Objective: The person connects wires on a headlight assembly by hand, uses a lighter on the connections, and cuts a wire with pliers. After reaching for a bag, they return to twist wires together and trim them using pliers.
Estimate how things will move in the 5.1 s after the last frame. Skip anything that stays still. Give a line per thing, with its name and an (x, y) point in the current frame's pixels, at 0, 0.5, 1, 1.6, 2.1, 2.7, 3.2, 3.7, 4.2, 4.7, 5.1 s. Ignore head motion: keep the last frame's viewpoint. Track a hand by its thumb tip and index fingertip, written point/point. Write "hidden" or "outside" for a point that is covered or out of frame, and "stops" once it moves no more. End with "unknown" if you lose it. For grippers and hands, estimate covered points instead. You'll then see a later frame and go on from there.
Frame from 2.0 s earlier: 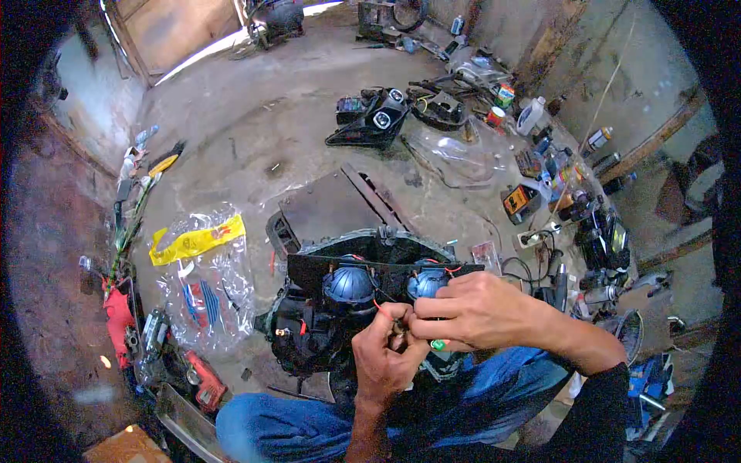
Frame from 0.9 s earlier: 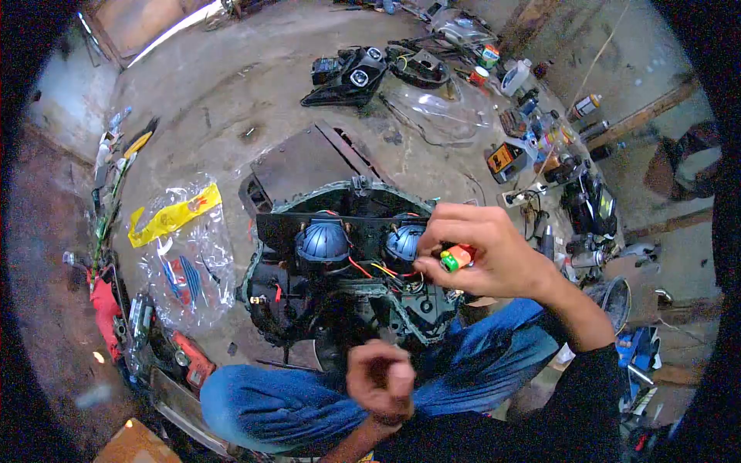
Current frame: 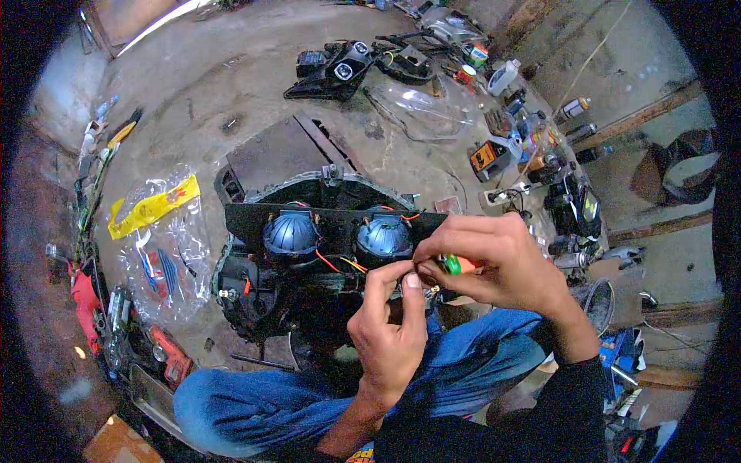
orange lighter with green tip: (456, 265) (442, 260) (485, 236) (547, 197) (532, 314) (442, 348) (443, 342) (450, 341) (441, 354) (432, 366) (425, 375)
red, yellow and black headlight wires: (354, 265) (352, 265) (345, 258) (338, 259) (337, 264) (345, 263) stops
left hand: (414, 279)/(406, 271) (409, 279)/(407, 269) (402, 278)/(405, 278) (393, 270)/(399, 276) (393, 276)/(391, 255) (383, 317)/(324, 286) (184, 379)/(151, 377) (272, 380)/(295, 363) (329, 401)/(303, 387) (309, 428)/(281, 407) (343, 430)/(340, 420)
right hand: (435, 277)/(431, 255) (424, 291)/(421, 270) (413, 278)/(425, 267) (518, 193)/(539, 187) (519, 310)/(522, 314) (434, 348)/(437, 349) (436, 338)/(439, 341) (443, 335)/(447, 334) (406, 376)/(410, 377) (416, 379)/(419, 375) (414, 377)/(416, 368)

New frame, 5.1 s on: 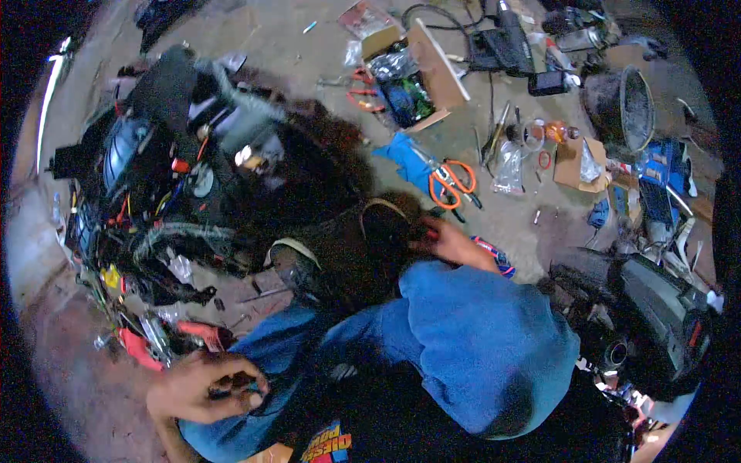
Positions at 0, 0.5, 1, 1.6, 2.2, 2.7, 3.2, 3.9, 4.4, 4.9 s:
orange lighter with green tip: (431, 235) (442, 186) hidden hidden hidden hidden hidden hidden hidden hidden
left hand: (258, 399)/(258, 384) (311, 303)/(306, 298) (227, 353)/(253, 346) outside/(148, 449) unknown
right hand: (416, 243)/(417, 228) (431, 184)/(434, 174) (347, 182)/(337, 155) (282, 228)/(266, 205) unknown

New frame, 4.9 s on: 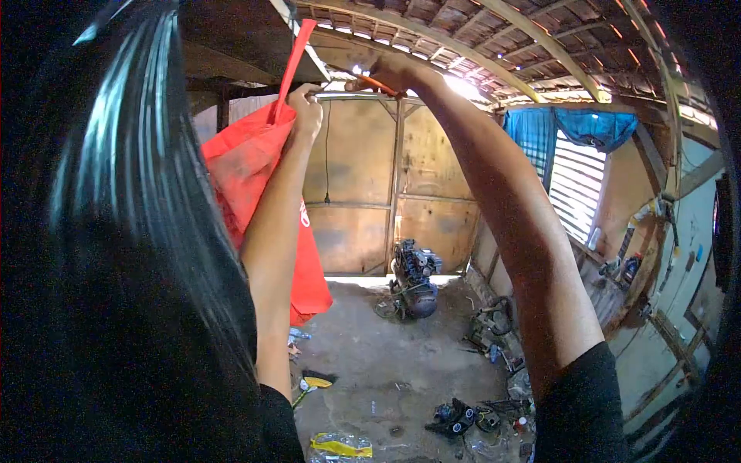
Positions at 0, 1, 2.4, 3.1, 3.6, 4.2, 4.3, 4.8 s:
orange-handled scissors: (373, 83) hidden outside outside outside outside stops
left hand: (313, 97)/(320, 89) outside outside outside outside stops

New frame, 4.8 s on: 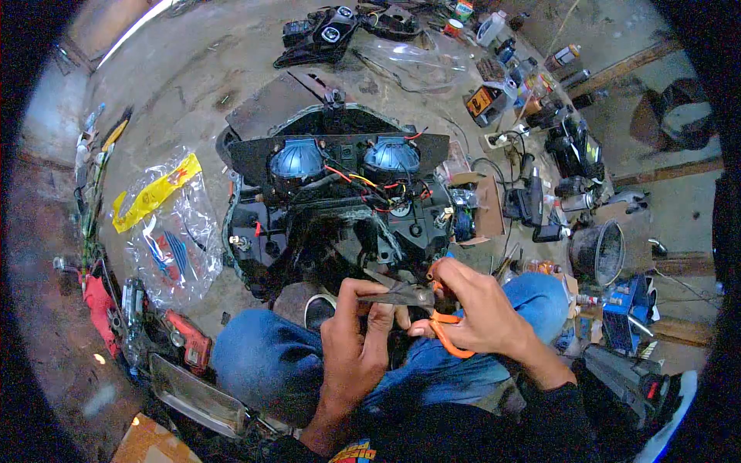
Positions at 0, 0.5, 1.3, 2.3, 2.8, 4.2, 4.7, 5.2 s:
orange-handled scissors: (431, 304) (428, 299) (422, 291) hidden hidden hidden (444, 312) (444, 312)
red, yellow and black headlight wires: (361, 181) (361, 181) (361, 181) (361, 181) (361, 181) (361, 181) (361, 181) (387, 184)
short black heat-shrink tubing: (387, 293) (379, 300) (386, 272) hidden hidden (303, 229) (366, 171) (388, 174)
left hand: (390, 298)/(383, 294) (391, 301)/(351, 263) (378, 279)/(379, 270) (458, 293)/(454, 293) (456, 290)/(453, 295) (293, 242)/(284, 215) (350, 175)/(352, 162) (368, 184)/(374, 169)
right hand: (411, 335)/(440, 288) (413, 330)/(441, 285) (415, 305)/(430, 269) (459, 314)/(466, 303) (453, 293)/(464, 273) (437, 226)/(448, 169) (402, 193)/(409, 173) (412, 191)/(413, 176)

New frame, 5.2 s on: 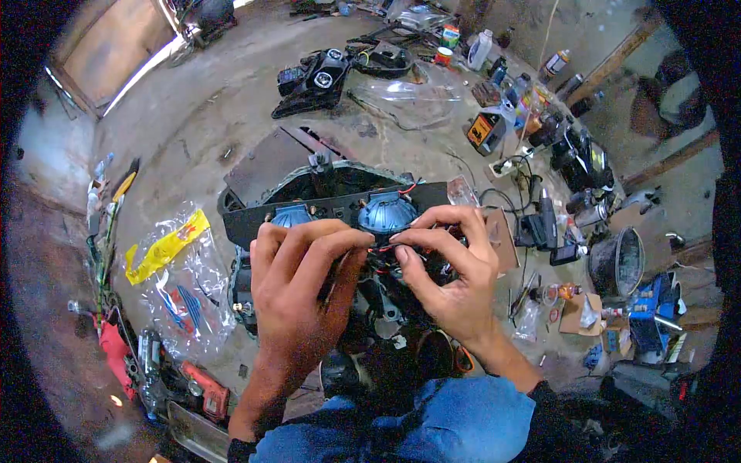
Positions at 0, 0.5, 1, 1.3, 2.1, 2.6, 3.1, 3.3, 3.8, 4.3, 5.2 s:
red, yellow and black headlight wires: (382, 247) (380, 247) (381, 246) (383, 246) (391, 249) (389, 252) (360, 248) (352, 247) (355, 244) (362, 238) (364, 242)
left hand: (358, 253)/(361, 239) (358, 249)/(356, 236) (370, 256)/(370, 234) (377, 256)/(382, 228) (379, 256)/(394, 236) (380, 258)/(393, 232) (348, 293)/(345, 267) (356, 279)/(342, 257) (365, 266)/(354, 253) (370, 252)/(363, 248) (367, 262)/(361, 252)
right hand: (408, 253)/(407, 238) (408, 250)/(410, 235) (401, 260)/(403, 236) (405, 265)/(406, 228) (406, 260)/(416, 244) (401, 262)/(407, 243) (405, 274)/(408, 260) (397, 276)/(400, 262) (395, 274)/(395, 263) (392, 252)/(394, 240) (388, 255)/(390, 239)

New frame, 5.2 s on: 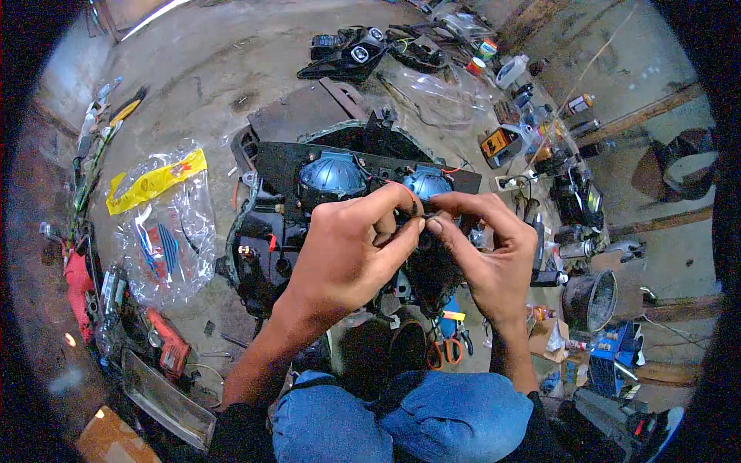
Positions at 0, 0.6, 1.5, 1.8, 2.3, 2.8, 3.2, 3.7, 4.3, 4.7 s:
red, yellow and black headlight wires: (415, 206) (411, 199) (413, 199) (412, 200) (407, 199) (407, 197) (409, 200) (415, 194) (415, 197) (429, 197)
left hand: (415, 226)/(411, 215) (417, 225)/(414, 215) (417, 224)/(411, 212) (418, 226)/(414, 213) (421, 216)/(408, 211) (421, 212)/(409, 208) (420, 216)/(415, 202) (419, 220)/(416, 201) (429, 207)/(408, 213) (437, 212)/(418, 215)
right hand: (439, 223)/(444, 208) (436, 226)/(443, 212) (447, 225)/(453, 212) (452, 227)/(454, 210) (447, 236)/(451, 207) (446, 231)/(449, 201) (449, 224)/(451, 199) (445, 225)/(451, 197) (448, 220)/(458, 195) (447, 226)/(465, 214)

